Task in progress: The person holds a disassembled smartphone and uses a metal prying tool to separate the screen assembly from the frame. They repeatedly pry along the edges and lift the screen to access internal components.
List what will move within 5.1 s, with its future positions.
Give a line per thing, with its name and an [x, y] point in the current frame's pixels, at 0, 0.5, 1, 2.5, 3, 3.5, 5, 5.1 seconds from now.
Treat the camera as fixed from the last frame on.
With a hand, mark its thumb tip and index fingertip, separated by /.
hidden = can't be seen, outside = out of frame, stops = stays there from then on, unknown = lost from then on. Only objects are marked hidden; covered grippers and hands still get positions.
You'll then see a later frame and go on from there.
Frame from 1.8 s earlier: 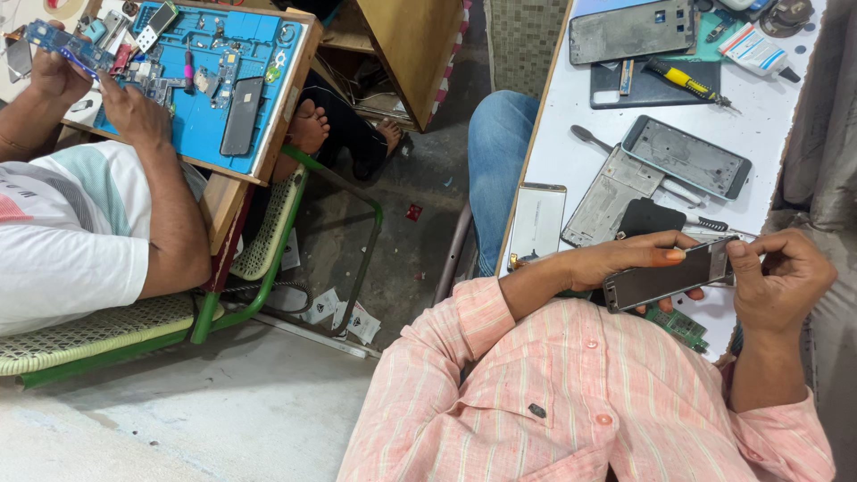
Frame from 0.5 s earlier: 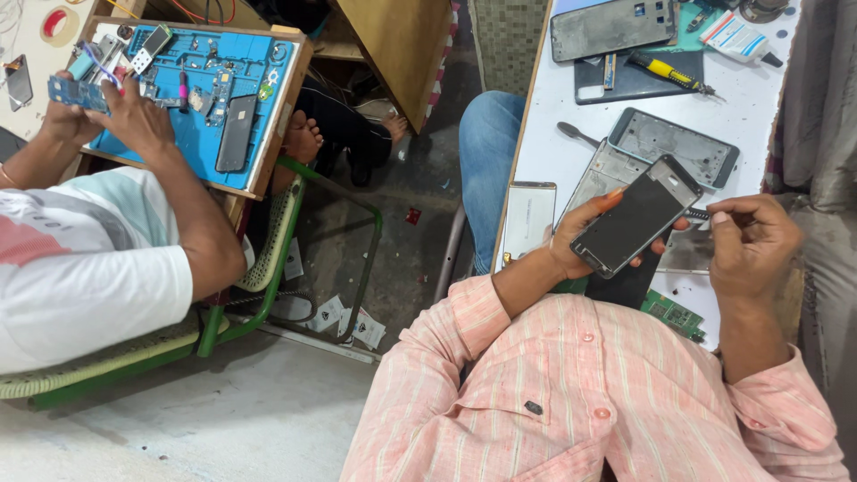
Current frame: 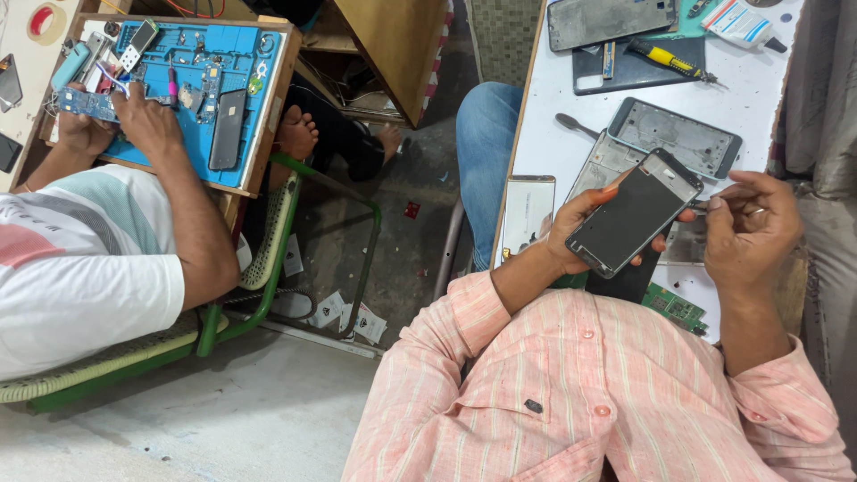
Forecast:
black smartphone frame with silver top strip: [633, 213] [635, 219] [635, 221] [632, 225] [630, 231] [627, 234] [632, 214] [633, 214]
small thin metal prying blade: [700, 205] [711, 200] [706, 199] [743, 189] [674, 170] [673, 175] hidden hidden
left hand: [613, 182]/[665, 178] [611, 194]/[666, 173] [612, 193]/[663, 163] [615, 181]/[672, 175] [612, 189]/[670, 213] [616, 194]/[669, 213] [615, 188]/[663, 185] [618, 183]/[668, 178]
right hand: [717, 200]/[732, 187] [699, 194]/[714, 187] [696, 199]/[702, 194] [758, 188]/[770, 186] [683, 176]/[693, 170] [682, 183]/[695, 182] [589, 246]/[603, 256] [585, 252]/[597, 258]

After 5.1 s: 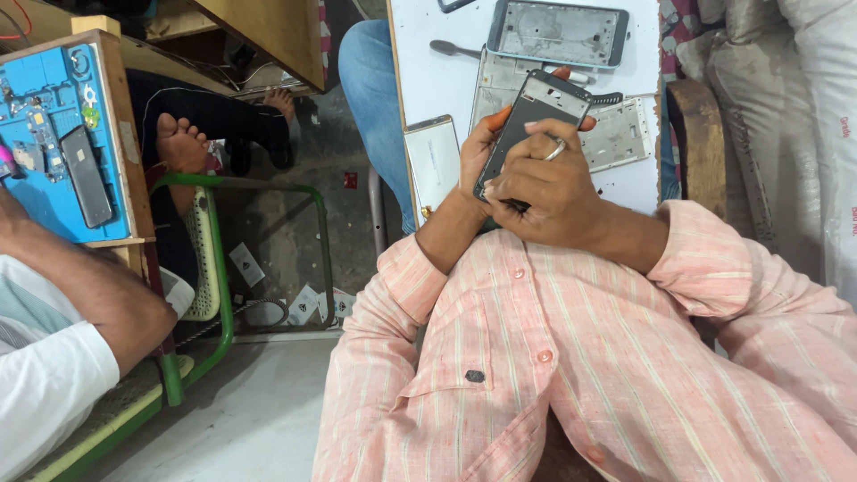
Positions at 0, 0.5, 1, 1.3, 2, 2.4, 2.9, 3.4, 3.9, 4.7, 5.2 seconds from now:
black smartphone frame with silver top strip: [533, 135] [536, 137] [537, 133] [535, 136] [542, 133] [546, 132] [550, 131] [547, 125] stops
small thin metal prying blade: hidden [486, 196] [484, 191] [486, 189] [490, 183] [493, 183] [493, 175] [493, 177] [493, 179] [494, 171] [494, 168]
left hand: [507, 106]/[558, 84] [512, 110]/[567, 85] [514, 108]/[567, 98] [514, 107]/[570, 89] [515, 110]/[562, 84] [519, 108]/[562, 81] [517, 119]/[553, 85] [514, 112]/[554, 95] [516, 108]/[557, 98] [511, 114]/[547, 100] [508, 113]/[549, 102]
right hand: [490, 195]/[502, 199] [494, 197]/[501, 191] [494, 192]/[502, 186] [495, 193]/[504, 184] [501, 189]/[502, 181] [504, 186]/[510, 181] [499, 178]/[510, 176] [498, 181]/[503, 175] [500, 182]/[504, 173] [498, 173]/[512, 170] [498, 170]/[511, 169]

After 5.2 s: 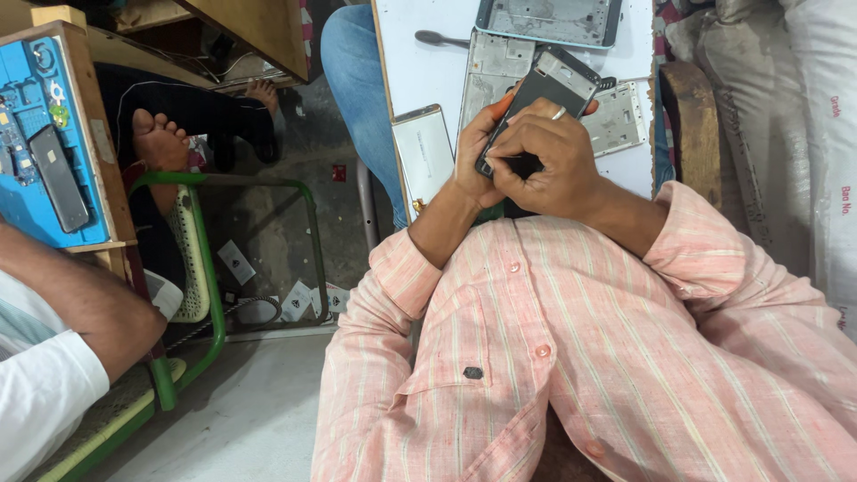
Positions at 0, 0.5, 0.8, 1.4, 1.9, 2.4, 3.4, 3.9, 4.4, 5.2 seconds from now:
black smartphone frame with silver top strip: [538, 114] [537, 114] [536, 114] [537, 112] [534, 118] [502, 108] [500, 107] [511, 104] [528, 127] [550, 141]
small thin metal prying blade: [487, 159] [486, 168] [489, 157] [494, 149] [531, 122] [589, 66] [561, 89] [579, 88] [596, 89] [480, 171]
left hand: [500, 101]/[541, 88] [503, 102]/[542, 88] [501, 100]/[539, 83] [501, 100]/[536, 87] [493, 96]/[541, 98] [496, 127]/[528, 60] [494, 114]/[527, 76] [468, 79]/[534, 77] [490, 82]/[549, 67] [519, 116]/[548, 120]
right hand: [491, 161]/[504, 160] [490, 168]/[505, 166] [494, 157]/[508, 155] [499, 152]/[510, 148] [544, 123]/[552, 117] [608, 68]/[606, 63] [578, 93]/[582, 94] [594, 78]/[607, 85] [617, 75]/[634, 72] [489, 174]/[496, 171]

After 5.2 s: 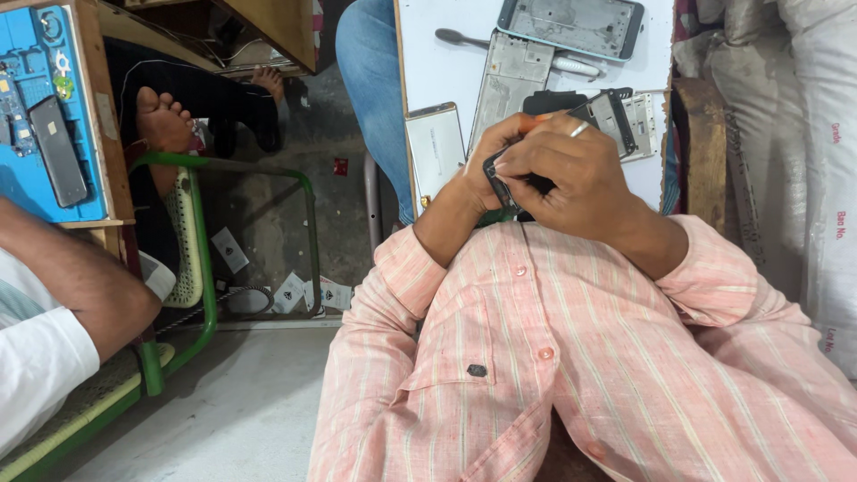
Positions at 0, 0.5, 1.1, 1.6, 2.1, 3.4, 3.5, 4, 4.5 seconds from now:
black smartphone frame with silver top strip: [562, 145] [560, 143] [566, 139] [568, 130] [570, 122] [563, 110] [562, 106] [538, 114] [544, 115]
small thin metal prying blade: [495, 169] [500, 167] [502, 163] [527, 162] [504, 158] hidden hidden [612, 100] [593, 102]
left hand: [533, 118]/[562, 124] [537, 119]/[557, 131] [532, 119]/[559, 135] [525, 105]/[570, 105] [525, 106]/[570, 99] [520, 107]/[559, 82] [519, 102]/[554, 75] [501, 111]/[553, 67] [520, 124]/[564, 77]
right hand: [504, 173]/[512, 169] [507, 169]/[518, 169] [511, 168]/[520, 164] [528, 165]/[538, 159] [512, 159]/[517, 151] [510, 148]/[517, 138] [522, 138]/[531, 137] [625, 91]/[634, 88] [608, 99]/[609, 98]

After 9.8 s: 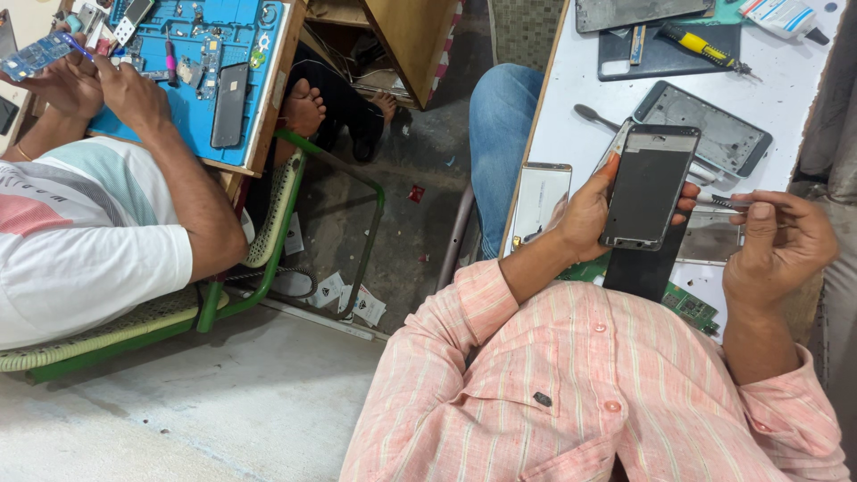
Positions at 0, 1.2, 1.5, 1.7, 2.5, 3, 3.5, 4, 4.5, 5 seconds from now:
black smartphone frame with silver top strip: [649, 187] [633, 201] stops
small thin metal prying blade: [735, 206] [706, 207] [704, 206] [704, 204] [701, 206] [703, 206] [710, 205] stops
left hand: [614, 150]/[679, 173] [572, 141]/[661, 156] [583, 147]/[659, 158] [585, 150]/[658, 158] [573, 143]/[657, 158] [575, 142]/[657, 159] [580, 145]/[657, 158] [582, 145]/[656, 157] [586, 146]/[655, 158] [571, 141]/[654, 158]
right hand: [761, 202]/[756, 203] [725, 207]/[732, 199] [722, 208]/[723, 200] [720, 209]/[724, 200] [717, 207]/[719, 201] [719, 208]/[720, 201] [728, 208]/[728, 199] stops

